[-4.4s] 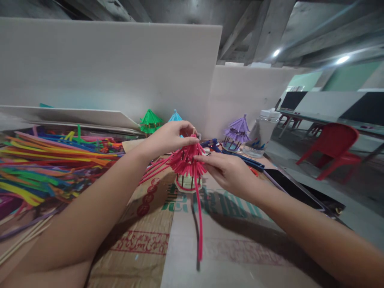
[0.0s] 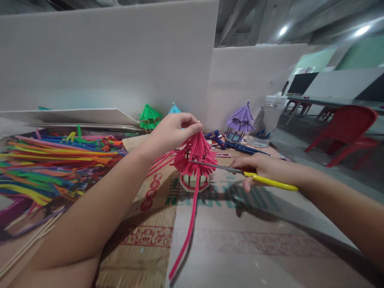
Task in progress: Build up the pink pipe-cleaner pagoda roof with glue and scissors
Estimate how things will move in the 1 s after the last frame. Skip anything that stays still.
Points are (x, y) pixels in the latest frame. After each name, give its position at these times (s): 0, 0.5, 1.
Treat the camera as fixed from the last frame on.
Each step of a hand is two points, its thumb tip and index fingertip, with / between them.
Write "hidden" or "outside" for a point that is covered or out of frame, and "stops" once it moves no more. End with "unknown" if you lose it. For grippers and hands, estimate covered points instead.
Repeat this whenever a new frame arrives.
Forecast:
pink pipe-cleaner pagoda: (195, 158) (190, 154) (189, 153)
long pink pipe cleaner: (192, 222) (193, 248) (193, 248)
yellow and orange handled scissors: (241, 172) (248, 182) (234, 179)
left hand: (204, 126)/(199, 133) (196, 122)/(193, 129) (196, 121)/(194, 127)
right hand: (236, 187)/(230, 177) (250, 194)/(238, 184) (240, 182)/(227, 175)

